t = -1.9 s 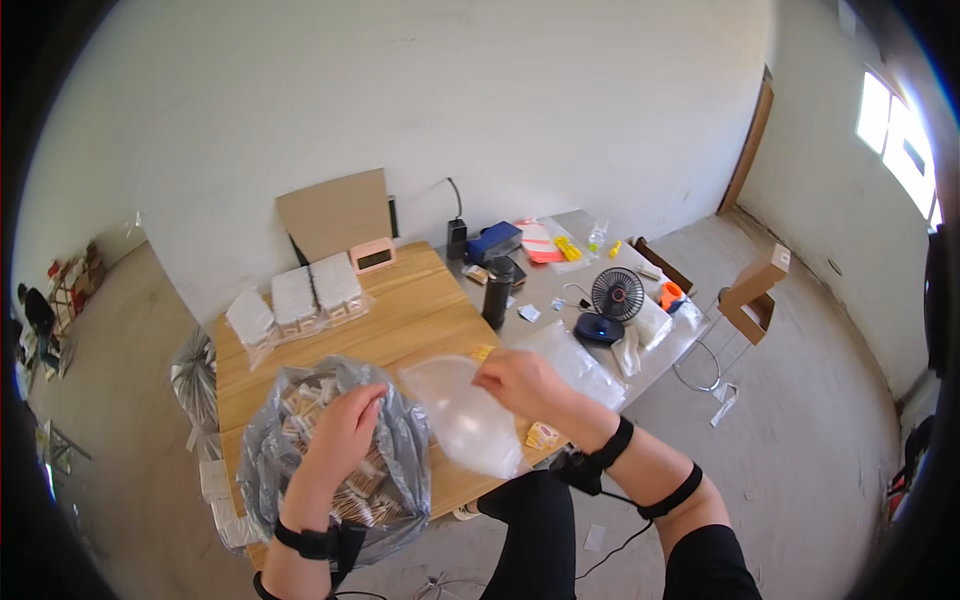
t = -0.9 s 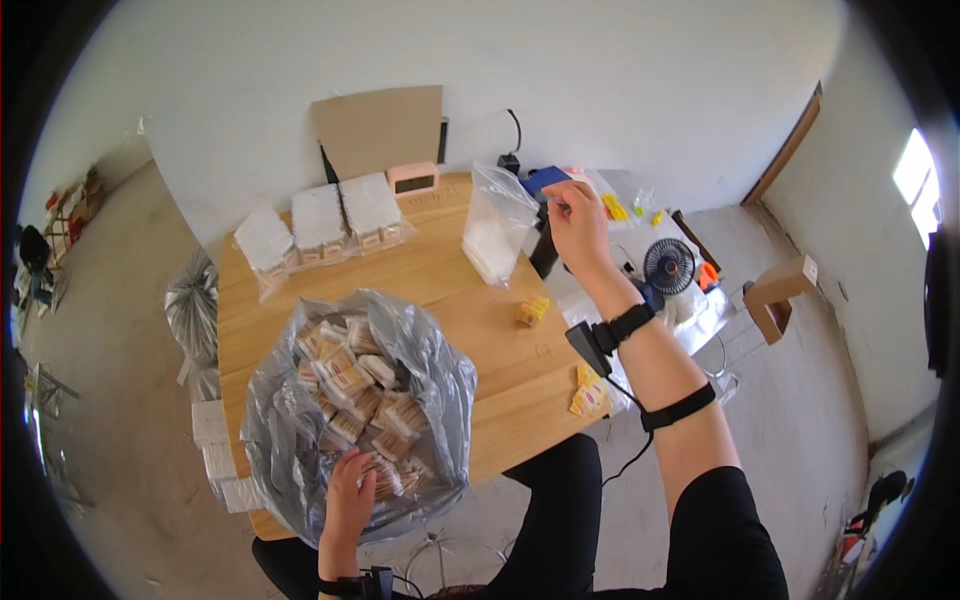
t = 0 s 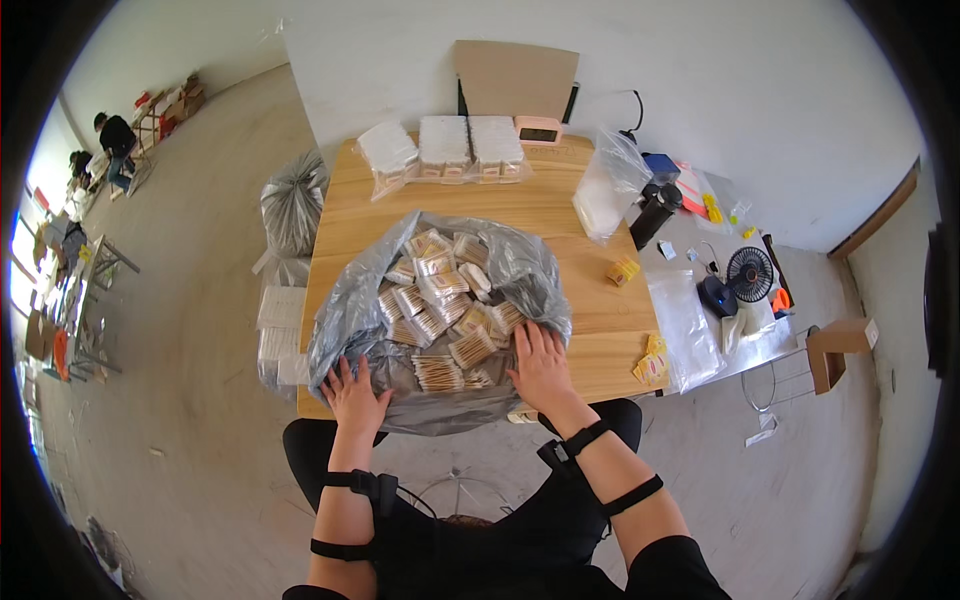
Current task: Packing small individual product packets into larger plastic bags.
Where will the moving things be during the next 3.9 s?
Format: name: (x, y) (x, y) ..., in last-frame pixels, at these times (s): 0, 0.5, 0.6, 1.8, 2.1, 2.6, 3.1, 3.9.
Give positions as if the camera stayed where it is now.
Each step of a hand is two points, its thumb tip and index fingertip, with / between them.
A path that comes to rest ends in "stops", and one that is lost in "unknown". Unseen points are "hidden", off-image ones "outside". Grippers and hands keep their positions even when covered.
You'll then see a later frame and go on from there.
large grey plastic sack of swab packets: (438, 319) (459, 333) stops
small clear cotton swab packet: (506, 316) (506, 316) (506, 316) (514, 353) (489, 366) (471, 381) (468, 383) (472, 374)
left hand: (390, 393)/(362, 357) (422, 424)/(392, 383) (420, 423)/(392, 385) (420, 397)/(425, 389) (468, 372)/(466, 379) (481, 389)/(479, 395) (479, 393)/(474, 396) (462, 379)/(446, 378)
right hand: (511, 369)/(521, 328) (557, 387)/(573, 348) (557, 383)/(569, 348) (525, 358)/(524, 353) (516, 363)/(506, 359) (491, 396)/(491, 379) (490, 395)/(490, 381) (506, 381)/(501, 368)

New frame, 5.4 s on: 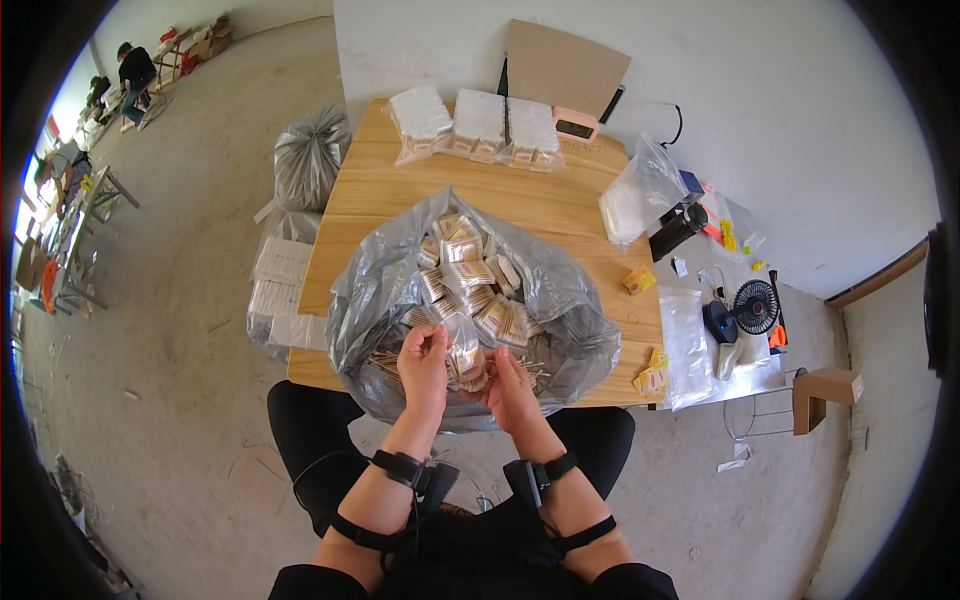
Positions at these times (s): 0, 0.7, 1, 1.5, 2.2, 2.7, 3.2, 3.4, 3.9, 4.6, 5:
small clear cotton swab packet: (463, 348) (440, 356) (420, 350) (407, 346) (434, 338) (563, 395) (620, 362) stops
yellow paper label: (471, 367) (490, 361) (474, 361) (450, 357) (644, 380) stops
small clear cotton swab packet: (495, 316) (495, 316) (495, 316) (495, 316) (495, 316) (495, 316) (495, 316) (495, 316) (498, 319) (500, 352) (485, 369)
left hand: (444, 330)/(446, 334) (411, 337)/(404, 353) (391, 335)/(388, 350) (378, 334)/(380, 348) (403, 322)/(407, 340) (542, 367)/(537, 380) (462, 343)/(463, 358) (433, 345)/(436, 359) (447, 360)/(450, 371) (487, 377)/(489, 386) (482, 374)/(479, 383)
right hand: (505, 349)/(484, 353) (507, 347)/(514, 348) (483, 365)/(497, 359) (465, 362)/(470, 360) (652, 376)/(653, 376) (629, 380)/(632, 377) (620, 372)/(624, 372) (628, 371)/(636, 372) (519, 339)/(525, 312) (497, 376)/(503, 359) (492, 386)/(494, 370)

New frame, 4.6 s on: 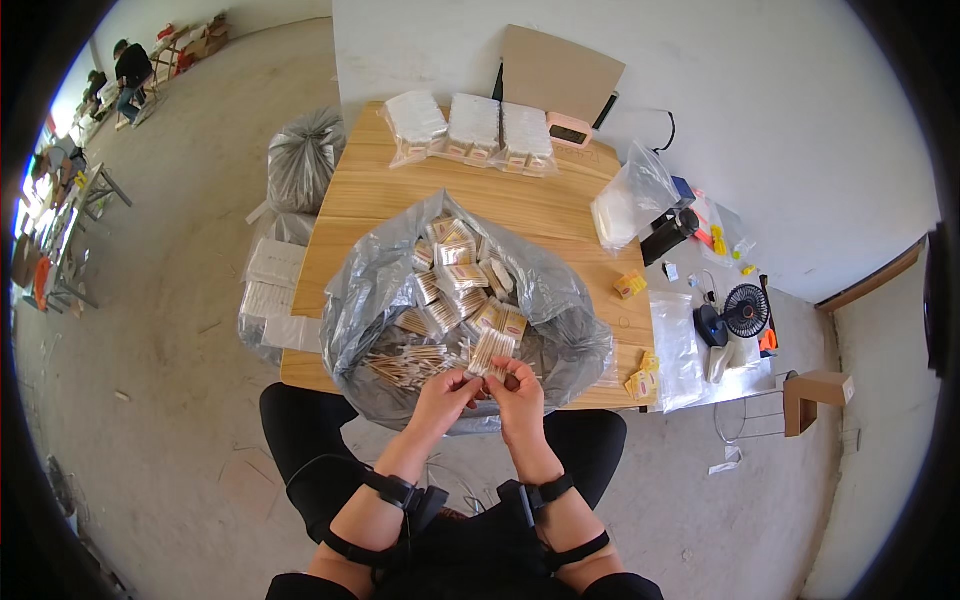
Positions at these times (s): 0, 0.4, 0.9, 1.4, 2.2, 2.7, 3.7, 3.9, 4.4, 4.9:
small clear cotton swab packet: (490, 354) (476, 371) (474, 372) (474, 373) (470, 368) (476, 370) (474, 373) (478, 371) (470, 369) (468, 368)
left hand: (478, 380)/(480, 389) (473, 377)/(470, 385) (472, 384)/(466, 387) (473, 387)/(465, 388) (468, 385)/(462, 387) (475, 385)/(468, 383) (474, 393)/(467, 387) (454, 367)/(436, 358) (469, 379)/(459, 372) (464, 367)/(461, 365)
right hand: (488, 378)/(494, 362) (483, 388)/(485, 372) (484, 390)/(483, 371) (481, 390)/(485, 370) (476, 393)/(480, 376) (482, 388)/(490, 374) (501, 377)/(497, 369) (502, 377)/(500, 365) (479, 370)/(478, 361) (484, 360)/(484, 360)

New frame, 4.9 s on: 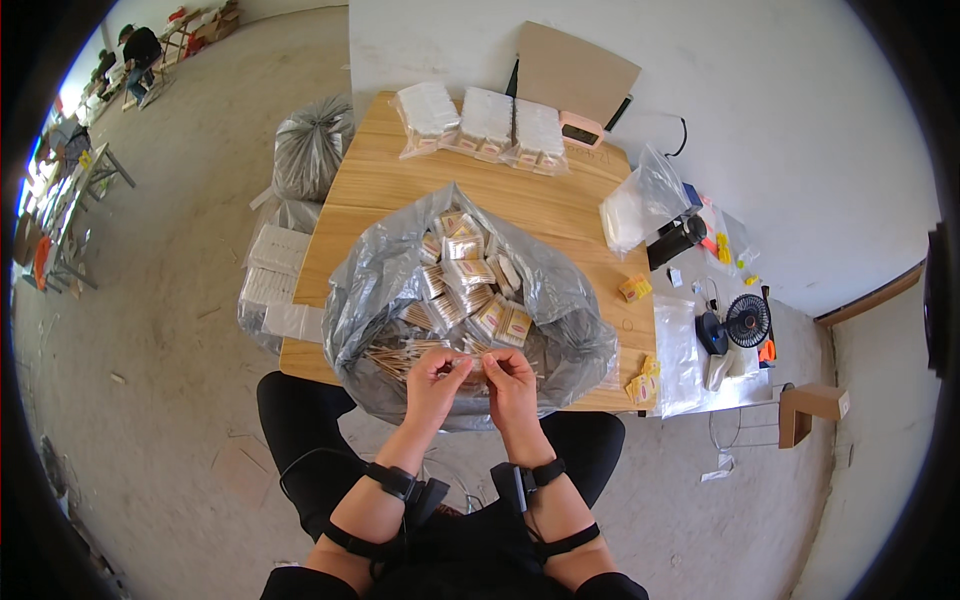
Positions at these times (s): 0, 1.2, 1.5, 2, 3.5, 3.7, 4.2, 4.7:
small clear cotton swab packet: (474, 364) (474, 373) (471, 380) (436, 365) (561, 407) (557, 399) (601, 362) (611, 370)
yellow paper label: hidden (480, 376) (477, 383) (508, 364) (640, 387) stops
left hand: (469, 363)/(466, 361) (452, 358)/(447, 370) (460, 366)/(447, 376) (422, 350)/(411, 361) (534, 385)/(529, 394) (510, 372)/(505, 382) (425, 342)/(423, 347) (426, 324)/(415, 320)
right hand: (490, 357)/(490, 357) (511, 360)/(499, 368) (504, 360)/(499, 369) (533, 353)/(540, 352) (583, 397)/(594, 382) (580, 406)/(589, 396) (608, 374)/(622, 371) (578, 369)/(593, 341)

